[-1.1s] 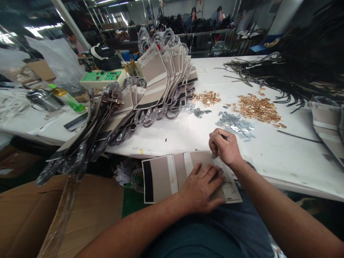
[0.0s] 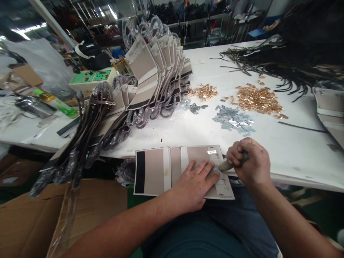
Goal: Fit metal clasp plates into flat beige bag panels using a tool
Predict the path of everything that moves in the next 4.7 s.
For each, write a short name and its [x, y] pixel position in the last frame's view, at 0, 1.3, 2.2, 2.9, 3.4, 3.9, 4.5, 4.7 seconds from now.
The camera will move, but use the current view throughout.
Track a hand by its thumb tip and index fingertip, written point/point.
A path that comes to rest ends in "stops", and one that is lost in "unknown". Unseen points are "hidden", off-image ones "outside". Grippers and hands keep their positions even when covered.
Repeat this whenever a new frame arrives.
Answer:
small gray hand tool: [232, 162] [218, 161] [196, 168] [212, 165] [211, 160] [205, 154] [192, 166] [197, 164]
right hand: [238, 142]/[244, 153] [219, 141]/[225, 156] [184, 166]/[196, 175] [212, 147]/[218, 161] [214, 144]/[219, 158] [196, 142]/[206, 158] [181, 162]/[191, 172] [185, 160]/[194, 171]

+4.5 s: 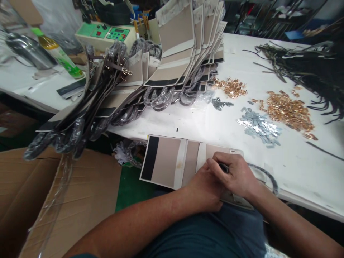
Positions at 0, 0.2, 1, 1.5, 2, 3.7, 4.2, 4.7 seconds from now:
beige bag panel with handles: [196, 168] [196, 167] [193, 169] [203, 192] [276, 244] hidden hidden [304, 248]
small gray hand tool: [224, 168] [231, 167] [263, 171] [313, 194] outside hidden hidden [317, 194]
left hand: [222, 195]/[235, 182] [223, 196]/[237, 181] [223, 200]/[238, 182] [248, 186]/[251, 164] [229, 213]/[241, 167] unknown
right hand: [210, 160]/[219, 173] [217, 159]/[224, 173] [263, 155]/[263, 174] unknown

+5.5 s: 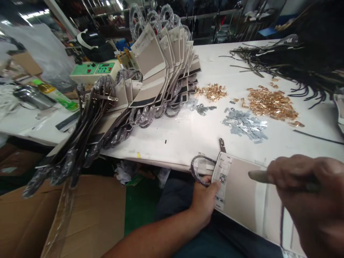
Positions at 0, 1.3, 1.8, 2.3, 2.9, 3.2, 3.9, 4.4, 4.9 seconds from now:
beige bag panel with handles: [263, 208] [273, 215] [270, 212] [291, 215] [279, 214] [271, 212] [269, 203] [269, 206] [270, 206]
small gray hand tool: [271, 178] [219, 173] [230, 181] [254, 171] [241, 162] [238, 182] [232, 176] [229, 176] [262, 143]
left hand: [221, 182]/[220, 183] [220, 187]/[220, 188] [221, 186]/[222, 185] [222, 186]/[220, 186] [224, 186]/[227, 165] [225, 185]/[228, 164] [220, 183]/[224, 161] [221, 184]/[227, 162] [220, 187]/[224, 160]
right hand: [305, 166]/[292, 181] [207, 159]/[214, 177] [239, 166]/[236, 185] [252, 150]/[251, 167] [232, 158]/[228, 158] [235, 174]/[231, 165] [232, 170]/[225, 164] [230, 172]/[224, 165] [257, 142]/[253, 141]

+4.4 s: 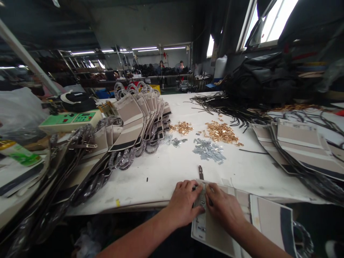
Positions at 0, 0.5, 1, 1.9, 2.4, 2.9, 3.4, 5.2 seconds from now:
beige bag panel with handles: [243, 221] [242, 220] [240, 221] [243, 227] [243, 227] [244, 230] [245, 234] hidden
small gray hand tool: [210, 201] [226, 164] [226, 163] [211, 182] [210, 183] [210, 182] [214, 188] hidden
small silver metal plate: hidden hidden [221, 167] [204, 189] [202, 189] [203, 188] [206, 189] hidden
left hand: [204, 212]/[204, 188] [205, 216]/[202, 187] [207, 216]/[203, 187] [207, 216]/[203, 188] [206, 208]/[203, 188] [206, 191]/[204, 188] [205, 190]/[204, 188] unknown
right hand: [210, 197]/[204, 191] [222, 164]/[220, 163] [221, 167]/[222, 169] [208, 192]/[208, 192] [208, 192]/[207, 191] [208, 189]/[207, 191] [210, 191]/[208, 191] unknown

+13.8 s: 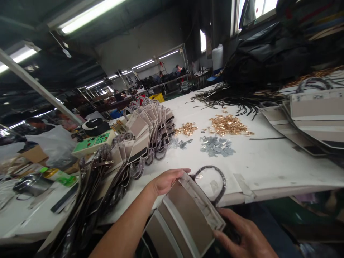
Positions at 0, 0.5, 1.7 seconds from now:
small gray hand tool: [232, 233] [242, 249] [223, 201]
left hand: [183, 172]/[190, 172] [209, 180]/[210, 173] [205, 207]/[203, 189]
right hand: [215, 230]/[209, 214] [219, 240]/[218, 233] [214, 197]/[211, 188]

